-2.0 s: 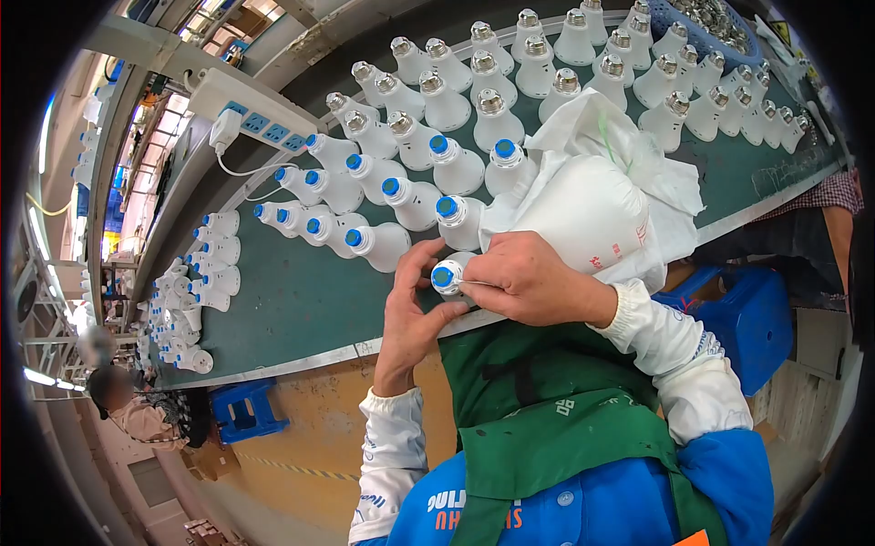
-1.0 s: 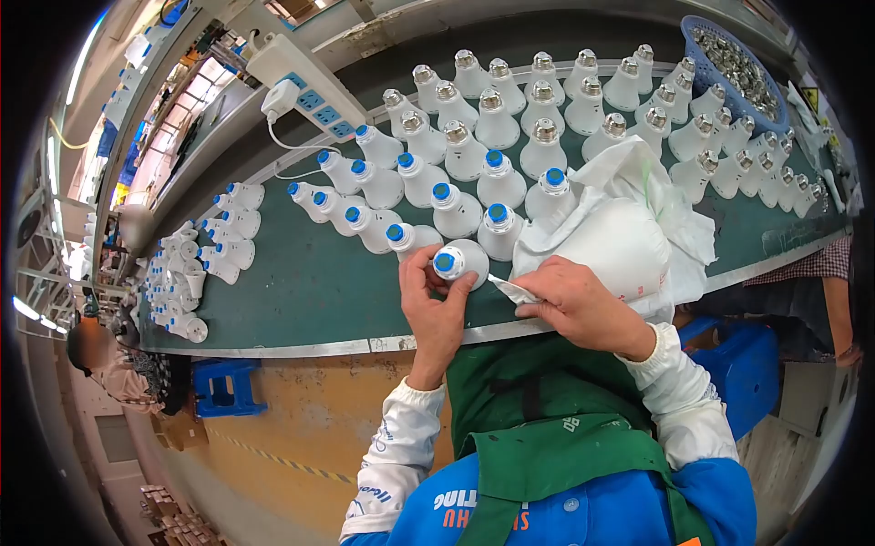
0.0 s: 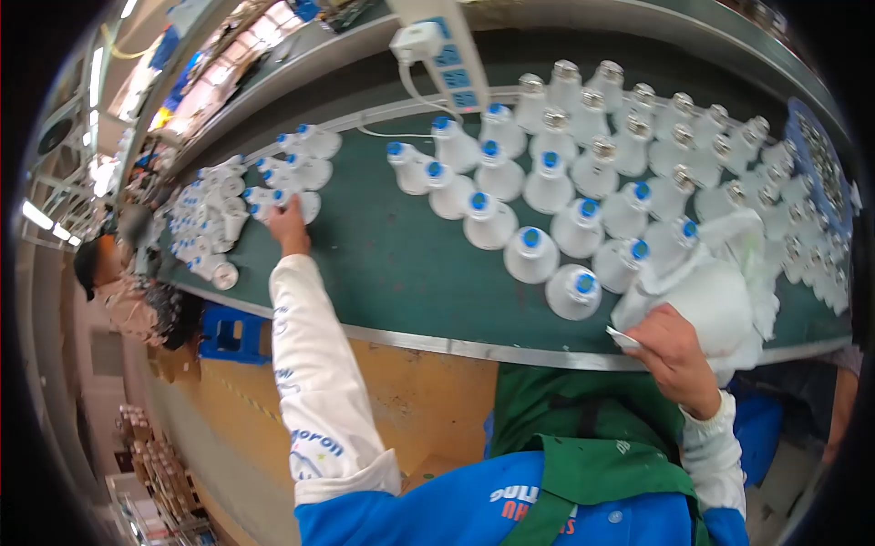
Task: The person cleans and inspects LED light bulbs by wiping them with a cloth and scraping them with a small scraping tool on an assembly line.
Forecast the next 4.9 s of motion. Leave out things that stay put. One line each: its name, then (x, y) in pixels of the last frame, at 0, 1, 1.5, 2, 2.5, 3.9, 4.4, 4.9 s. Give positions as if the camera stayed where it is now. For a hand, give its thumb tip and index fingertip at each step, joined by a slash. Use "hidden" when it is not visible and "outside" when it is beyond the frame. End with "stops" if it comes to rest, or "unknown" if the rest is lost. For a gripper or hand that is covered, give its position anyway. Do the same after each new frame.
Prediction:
white LED bulb with blue tip: (298, 206) (582, 332) (590, 335) (590, 334) (595, 333) (594, 329) (599, 333) (601, 332)
white piping bag with pointed tip: (693, 303) (720, 327) stops
left hand: (295, 193)/(287, 196) (594, 345)/(576, 310) (601, 348)/(584, 316) (605, 348)/(584, 313) (602, 350)/(592, 309) (600, 351)/(583, 311) (609, 358)/(588, 318) (608, 352)/(589, 320)
right hand: (630, 353)/(627, 336) (627, 369)/(633, 360) (624, 366)/(633, 360) (625, 362)/(635, 358) (629, 356)/(634, 357) (633, 351)/(634, 351) (634, 352)/(641, 355) (633, 355)/(644, 358)

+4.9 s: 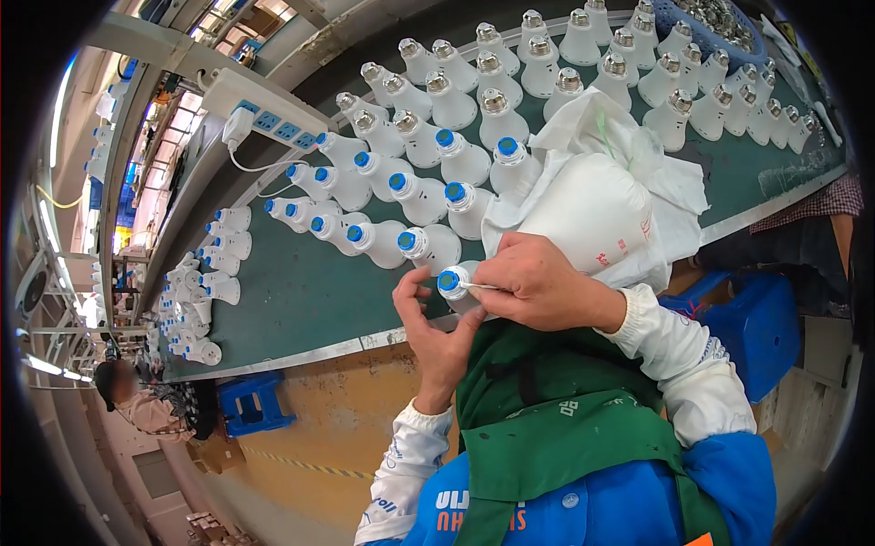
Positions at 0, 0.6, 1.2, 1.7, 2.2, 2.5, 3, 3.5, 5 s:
white LED bulb with blue tip: (459, 284) (458, 284) (460, 284) (458, 286) (300, 275) (314, 249) stops
white LED bulb with blue tip: (234, 244) (234, 244) (234, 244) (234, 244) (234, 244) (234, 244) (240, 244) (309, 292) (470, 293)
white piping bag with pointed tip: (585, 218) (585, 218) (583, 218) (583, 217) (563, 214) (541, 211) (530, 206) (559, 217) (580, 219)
left hand: (475, 300)/(437, 278) (473, 300)/(437, 273) (473, 299)/(444, 273) (469, 300)/(436, 277) (303, 269)/(280, 272) (310, 250)/(287, 244) (233, 237)/(223, 243) (297, 295)/(275, 285) (482, 307)/(453, 275)
right hand: (481, 296)/(500, 293) (480, 293)/(497, 291) (479, 293)/(496, 290) (480, 302)/(495, 297) (482, 298)/(488, 297) (482, 296)/(484, 294) (479, 295)/(476, 286) (473, 299)/(476, 292) (481, 295)/(498, 297)

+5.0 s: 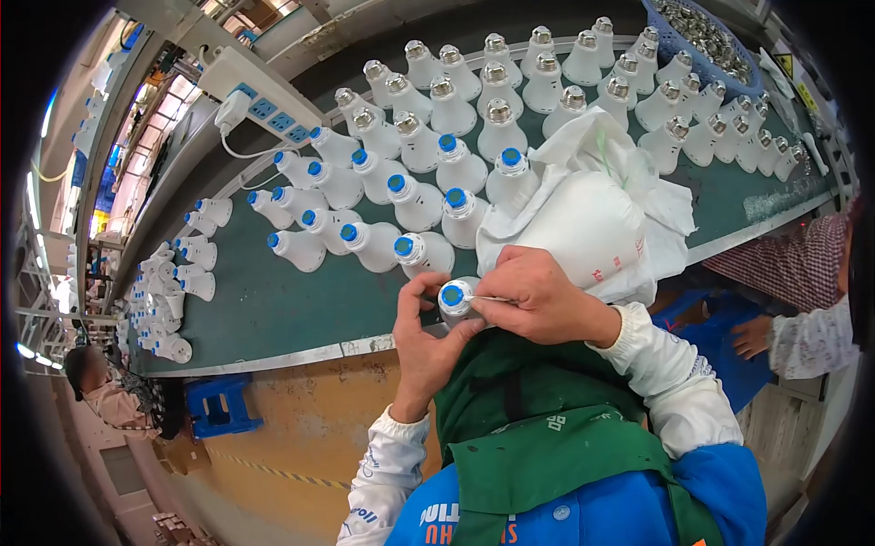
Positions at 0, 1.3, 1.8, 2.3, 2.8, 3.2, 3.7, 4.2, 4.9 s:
white LED bulb with blue tip: (461, 302) (463, 298) (464, 297) (464, 294) (464, 295) (463, 294) (262, 287) (263, 278) (266, 264)
left hand: (474, 317)/(447, 283) (473, 323)/(444, 279) (473, 322)/(451, 280) (475, 319)/(450, 274) (474, 318)/(453, 273) (469, 316)/(448, 282) (262, 283)/(242, 283) (438, 325)/(403, 283) (481, 281)/(477, 262)
right hand: (478, 304)/(494, 307) (480, 305)/(492, 302) (481, 305)/(492, 301) (483, 304)/(492, 300) (481, 305)/(493, 301) (481, 310)/(493, 305) (493, 318)/(482, 294) (485, 320)/(479, 304) (538, 320)/(520, 263)

